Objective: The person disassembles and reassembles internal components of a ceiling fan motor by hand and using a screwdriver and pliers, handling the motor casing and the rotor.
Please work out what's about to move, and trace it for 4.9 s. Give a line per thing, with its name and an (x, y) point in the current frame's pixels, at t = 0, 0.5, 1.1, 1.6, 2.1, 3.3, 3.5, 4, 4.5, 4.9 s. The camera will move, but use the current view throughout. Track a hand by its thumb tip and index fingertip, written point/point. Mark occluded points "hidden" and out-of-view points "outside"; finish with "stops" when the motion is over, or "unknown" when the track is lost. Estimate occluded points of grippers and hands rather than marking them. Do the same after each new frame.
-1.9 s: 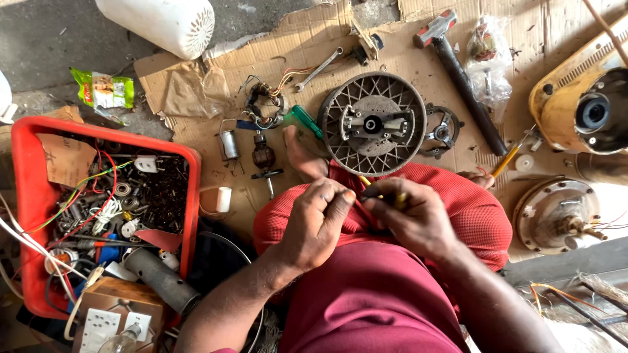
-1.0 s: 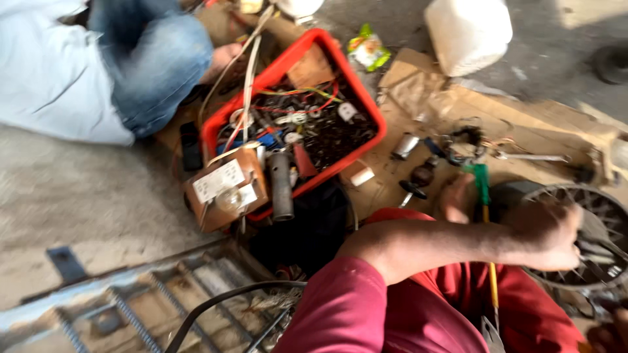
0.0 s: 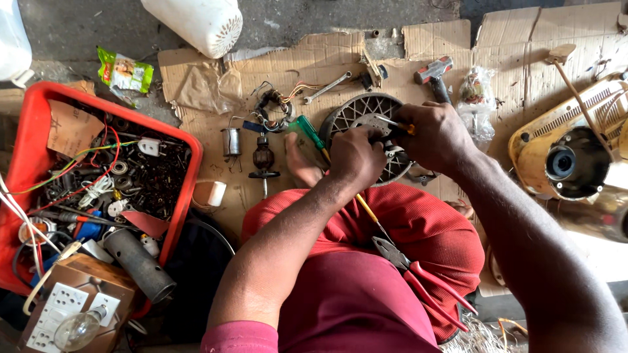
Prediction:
small yellow-handled screwdriver: (406, 127) (404, 114) (413, 100) (419, 122) (434, 157) (412, 148) (412, 143) (410, 139) (415, 132) (424, 136)
grey metal motor bracket: (387, 144) (387, 142) (386, 125) (383, 140) (387, 135) stops
left hand: (380, 141)/(381, 134) (377, 143)/(380, 137) (382, 132)/(373, 122) (386, 144)/(377, 131) (389, 141)/(377, 128) (386, 142)/(382, 122) stops
right hand: (395, 141)/(397, 121) (394, 137)/(399, 118) (390, 108)/(388, 115) (399, 129)/(402, 120) (442, 166)/(445, 150) (418, 153)/(419, 141) (420, 151)/(421, 138) (420, 142)/(421, 137) (422, 136)/(426, 125) (422, 141)/(424, 130)

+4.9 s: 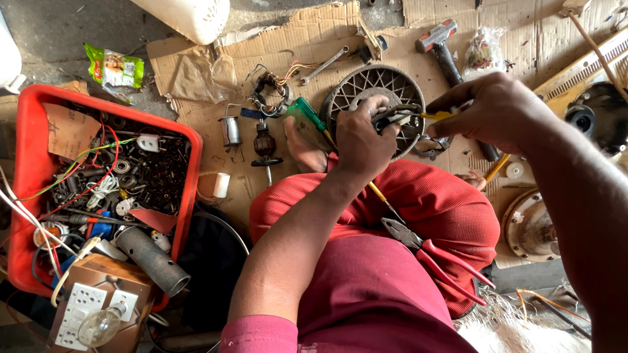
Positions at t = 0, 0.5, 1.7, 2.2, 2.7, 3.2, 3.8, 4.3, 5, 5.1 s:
small yellow-handled screwdriver: (438, 116) (431, 116) (424, 109) (424, 114) (424, 94) (416, 103) (391, 154) (398, 153) stops
grey metal motor bracket: (394, 117) (397, 118) (398, 113) (382, 114) (367, 111) (396, 76) (382, 111) (391, 106) (388, 101) (386, 100)
left hand: (397, 124)/(392, 109) (396, 128)/(385, 105) (396, 126)/(385, 103) (396, 109)/(370, 84) (398, 122)/(363, 123) (392, 93)/(374, 88) (379, 117)/(371, 107) (389, 115)/(371, 108) (387, 112)/(369, 111) (386, 111)/(369, 111)
right hand: (436, 121)/(437, 109) (432, 120)/(439, 110) (429, 118)/(440, 121) (424, 124)/(425, 114) (426, 105)/(431, 109) (423, 107)/(424, 105) (394, 162)/(393, 147) (403, 164)/(402, 149) (408, 160)/(405, 148) (407, 161)/(404, 148)

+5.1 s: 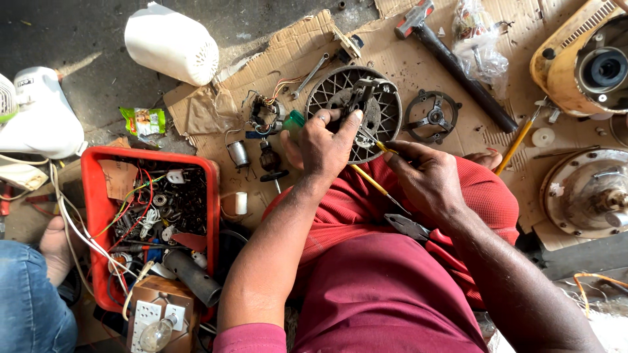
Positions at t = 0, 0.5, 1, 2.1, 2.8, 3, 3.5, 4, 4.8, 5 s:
small yellow-handled screwdriver: (383, 147) (381, 146) (383, 146) (393, 137) (385, 144) (378, 139) (367, 132) (377, 133) (368, 143) (373, 133)
grey metal motor bracket: (359, 103) (357, 100) (359, 99) (364, 102) (359, 103) (355, 98) (338, 96) (358, 100) (359, 105) (356, 98)
left hand: (358, 113)/(348, 116) (359, 113)/(346, 118) (363, 112)/(346, 118) (367, 115)/(346, 119) (364, 113)/(347, 110) (353, 107)/(343, 106) (342, 103)/(330, 102) (359, 111)/(341, 108) (356, 114)/(348, 112) (353, 111)/(349, 112)
right hand: (389, 158)/(389, 145) (390, 157)/(390, 145) (392, 157)/(391, 145) (400, 136)/(404, 135) (387, 153)/(393, 141) (383, 141)/(378, 148) (368, 132)/(372, 139) (384, 146)/(382, 145) (381, 172)/(372, 141) (382, 141)/(376, 139)

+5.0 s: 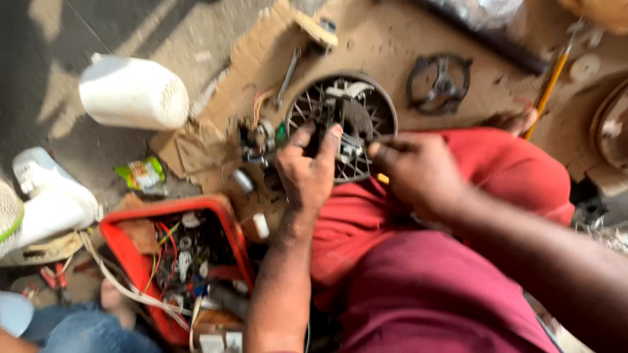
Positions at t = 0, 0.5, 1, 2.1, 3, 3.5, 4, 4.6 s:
small yellow-handled screwdriver: (367, 149) (379, 158) (380, 168) (363, 158) (358, 165) (370, 164) (398, 164) (383, 159)
grey metal motor bracket: (339, 116) (342, 137) (351, 145) (346, 126) (344, 134) (342, 129) (337, 140) (339, 136)
left hand: (339, 131)/(336, 131) (347, 121)/(318, 99) (347, 118)/(341, 107) (326, 92)/(349, 99) (323, 100)/(344, 105) (325, 95)/(343, 105) (325, 110)/(340, 106) (310, 118)/(320, 100)
right hand: (380, 156)/(373, 155) (380, 172)/(374, 152) (389, 182)/(375, 161) (373, 179)/(361, 156) (372, 186)/(361, 165) (370, 177)/(363, 156) (407, 176)/(397, 157) (391, 169)/(386, 153)

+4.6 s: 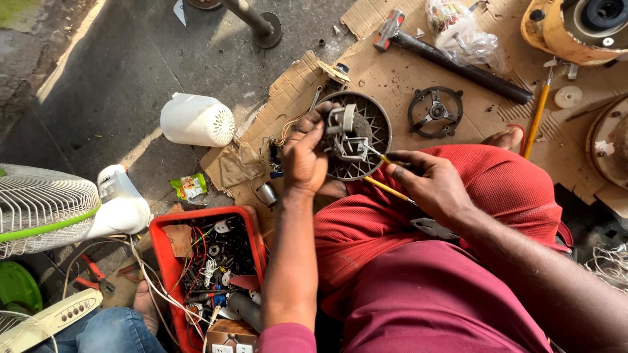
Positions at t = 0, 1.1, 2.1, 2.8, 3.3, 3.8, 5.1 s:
small yellow-handled screwdriver: (386, 159) (373, 152) (377, 146) (374, 143) (377, 124) (407, 123) (413, 127)
grey metal motor bracket: (344, 134) (343, 138) (346, 137) (348, 137) (347, 131) (347, 132) (250, 298)
left hand: (320, 119)/(328, 105) (335, 100)/(336, 103) (339, 100)/(340, 105) (335, 97)/(338, 105) (335, 96)/(338, 102) (334, 97)/(337, 104) (220, 298)/(230, 277)
right hand: (391, 166)/(389, 154) (380, 158)/(377, 148) (378, 152)/(382, 148) (384, 144)/(396, 153) (380, 140)/(385, 123) (400, 139)/(407, 130) (396, 143)/(394, 143)

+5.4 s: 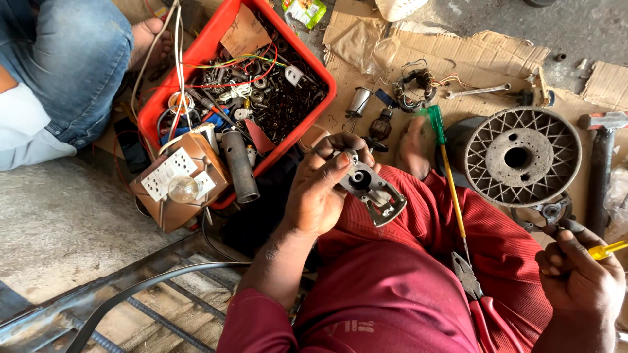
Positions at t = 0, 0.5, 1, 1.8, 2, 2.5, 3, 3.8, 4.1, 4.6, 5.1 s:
small yellow-handled screwdriver: (601, 252) (586, 258) (585, 263) (579, 242) (575, 238) (581, 251) outside (529, 218) (533, 226) (541, 247) (572, 247)
grey metal motor bracket: (368, 186) (368, 186) (368, 185) (371, 186) (388, 183) (420, 193) (443, 184) (523, 170) (517, 168) (541, 147) (533, 168)
left hand: (343, 159)/(355, 145) (352, 165)/(357, 146) (349, 156)/(357, 144) (344, 136)/(379, 146) (359, 137)/(393, 147) (417, 144)/(446, 168) (452, 150)/(468, 160) (554, 154)/(549, 153) (549, 156)/(536, 152) (544, 153)/(511, 120) (511, 199)/(520, 146)
right hand: (565, 236)/(566, 234) (555, 245)/(560, 243) (557, 249)/(564, 248) (546, 243)/(550, 247) (550, 236)/(551, 238) (558, 243)/(560, 244) outside (537, 233)/(530, 221) (539, 237)/(535, 225) (554, 261)/(544, 246) (584, 265)/(582, 251)

